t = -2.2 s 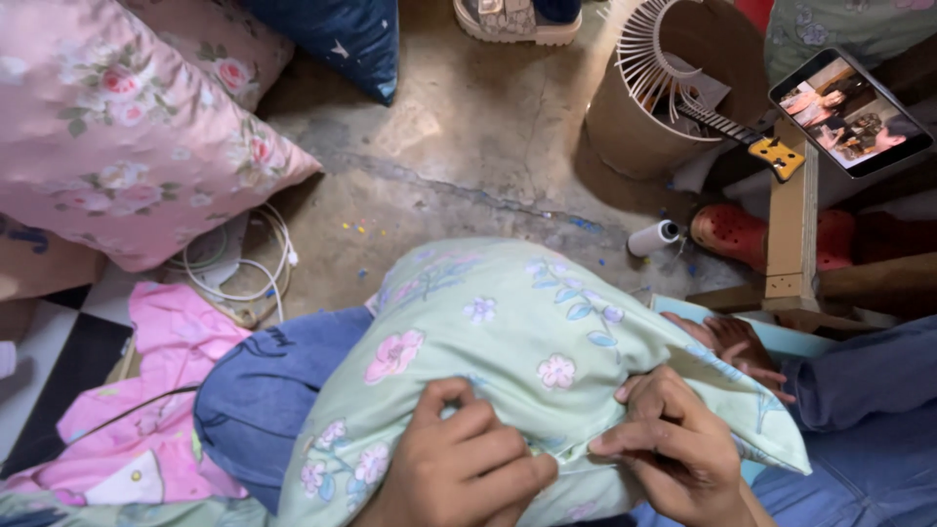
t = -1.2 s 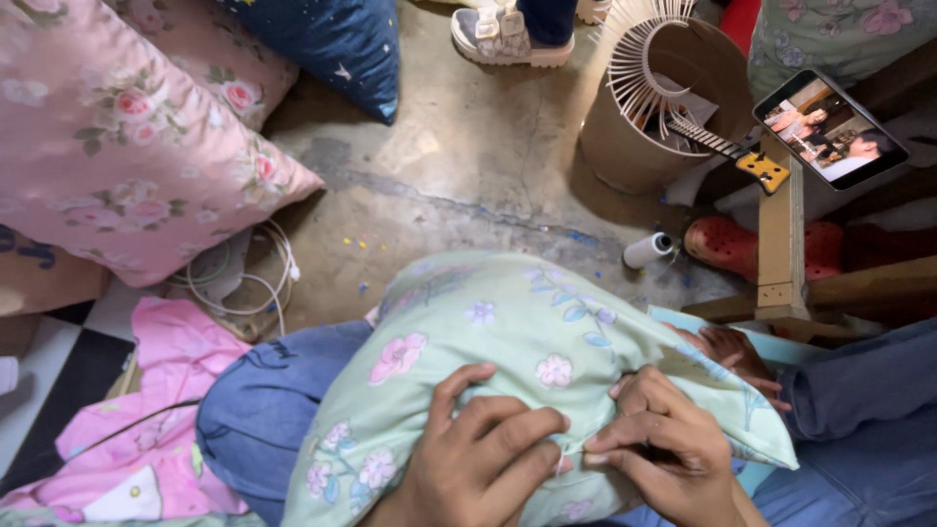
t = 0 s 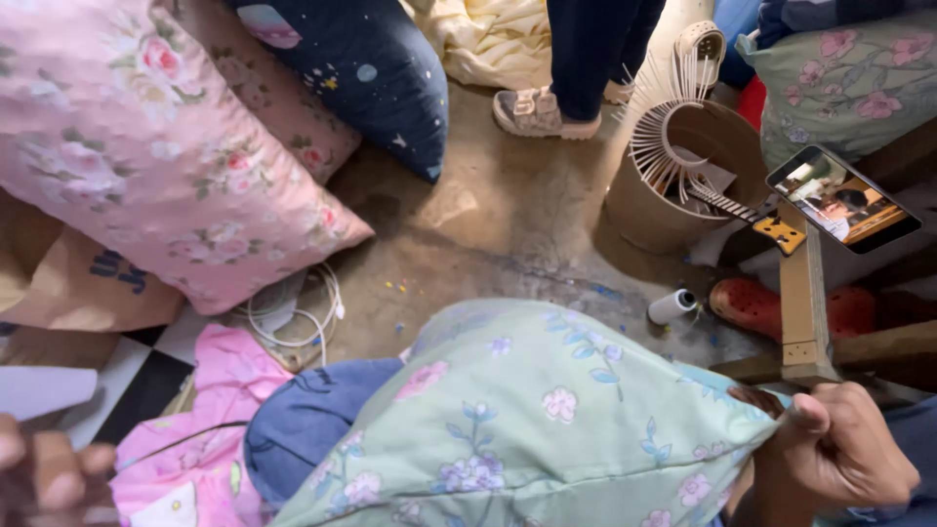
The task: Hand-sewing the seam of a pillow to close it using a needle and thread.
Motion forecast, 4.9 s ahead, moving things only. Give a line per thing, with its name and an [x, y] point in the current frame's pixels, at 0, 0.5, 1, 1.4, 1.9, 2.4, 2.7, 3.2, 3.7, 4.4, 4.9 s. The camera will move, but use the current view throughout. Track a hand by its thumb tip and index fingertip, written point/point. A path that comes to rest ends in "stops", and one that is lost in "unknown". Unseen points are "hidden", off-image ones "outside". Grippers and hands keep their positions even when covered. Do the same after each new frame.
light green floral pillow: [527, 430] [526, 428] [528, 431] [534, 418] [540, 422] [553, 421] [551, 424] [564, 437] [574, 429] [589, 403] [580, 398]
left hand: outside/[24, 441] outside/[496, 512] [585, 497]/[570, 512] outside/[527, 521] [575, 507]/[565, 515] [530, 489]/[555, 502] [520, 473]/[547, 493] [512, 505]/[598, 467] [689, 370]/[710, 384] [746, 352]/[762, 348] [739, 347]/[752, 339]
right hand: [812, 392]/[790, 441] [808, 387]/[792, 386] [805, 380]/[787, 388] [818, 348]/[787, 365] [833, 353]/[799, 362] [898, 415]/[833, 422] [886, 422]/[842, 424] [818, 351]/[781, 362] [761, 407]/[768, 428] [620, 479]/[639, 444] [678, 449]/[688, 440]

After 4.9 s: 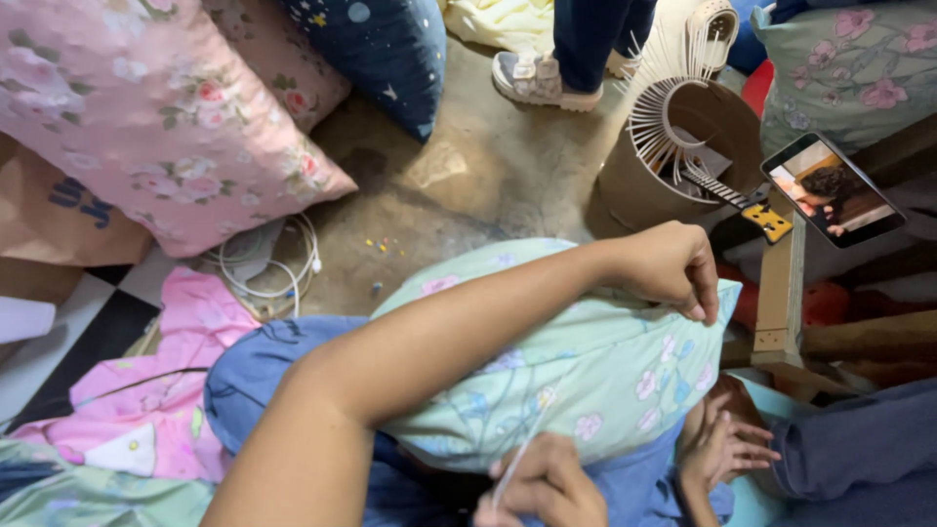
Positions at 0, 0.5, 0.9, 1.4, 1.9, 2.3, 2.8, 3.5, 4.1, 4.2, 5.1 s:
light green floral pillow: [545, 360] [534, 359] [536, 366] [532, 367] [528, 365] [525, 363] stops
sewing needle with white thread: [505, 480] outside outside [681, 462] [573, 341] [578, 355] [570, 355] [566, 366] [561, 362] stops
left hand: [707, 320]/[722, 312] [679, 300]/[695, 295] [679, 315]/[697, 310] [687, 323]/[700, 314] [675, 322]/[691, 323] [670, 319]/[686, 323] [670, 321]/[684, 324] [670, 326]/[681, 328] [654, 308]/[678, 329] [655, 310]/[677, 329] [660, 317]/[679, 329]
right hand: [638, 420]/[649, 412] [726, 418]/[746, 406] [736, 426]/[760, 418] [710, 436]/[717, 408] [605, 342]/[586, 338] [606, 344]/[589, 346] [601, 343]/[585, 347] [609, 353]/[584, 350] [576, 346]/[573, 347] stops

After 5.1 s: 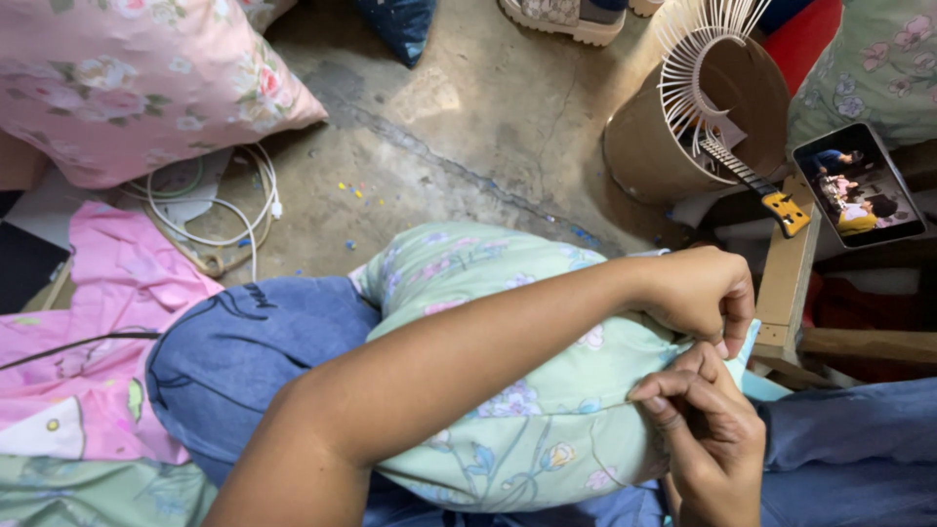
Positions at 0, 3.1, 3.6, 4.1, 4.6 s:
sewing needle with white thread: [622, 404] [772, 421] [586, 407] stops
right hand: [645, 387]/[634, 393] outside/[775, 473] [628, 425]/[604, 394] [626, 434]/[604, 397] [631, 432]/[601, 397]

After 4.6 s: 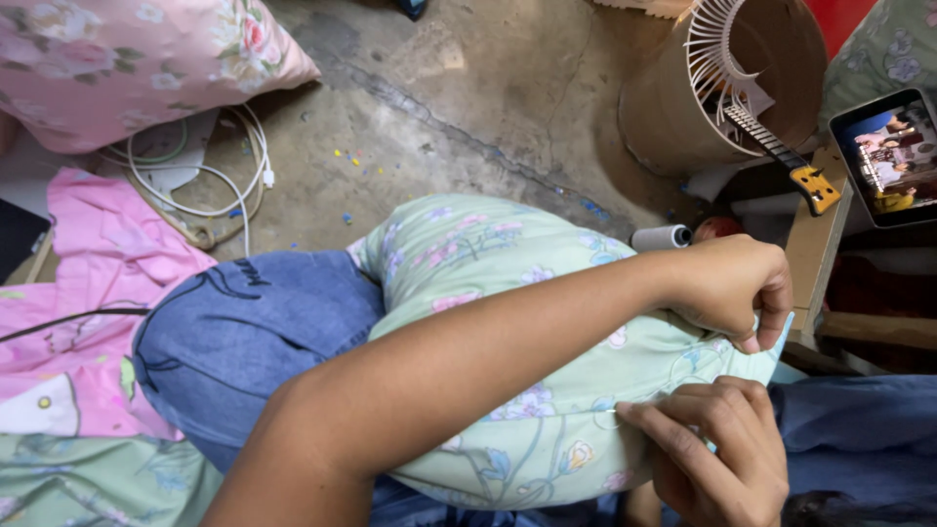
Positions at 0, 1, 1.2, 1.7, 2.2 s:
right hand: [664, 448]/[627, 403] [658, 425]/[622, 409] [639, 426]/[625, 410] [630, 426]/[613, 416] [636, 439]/[620, 410]

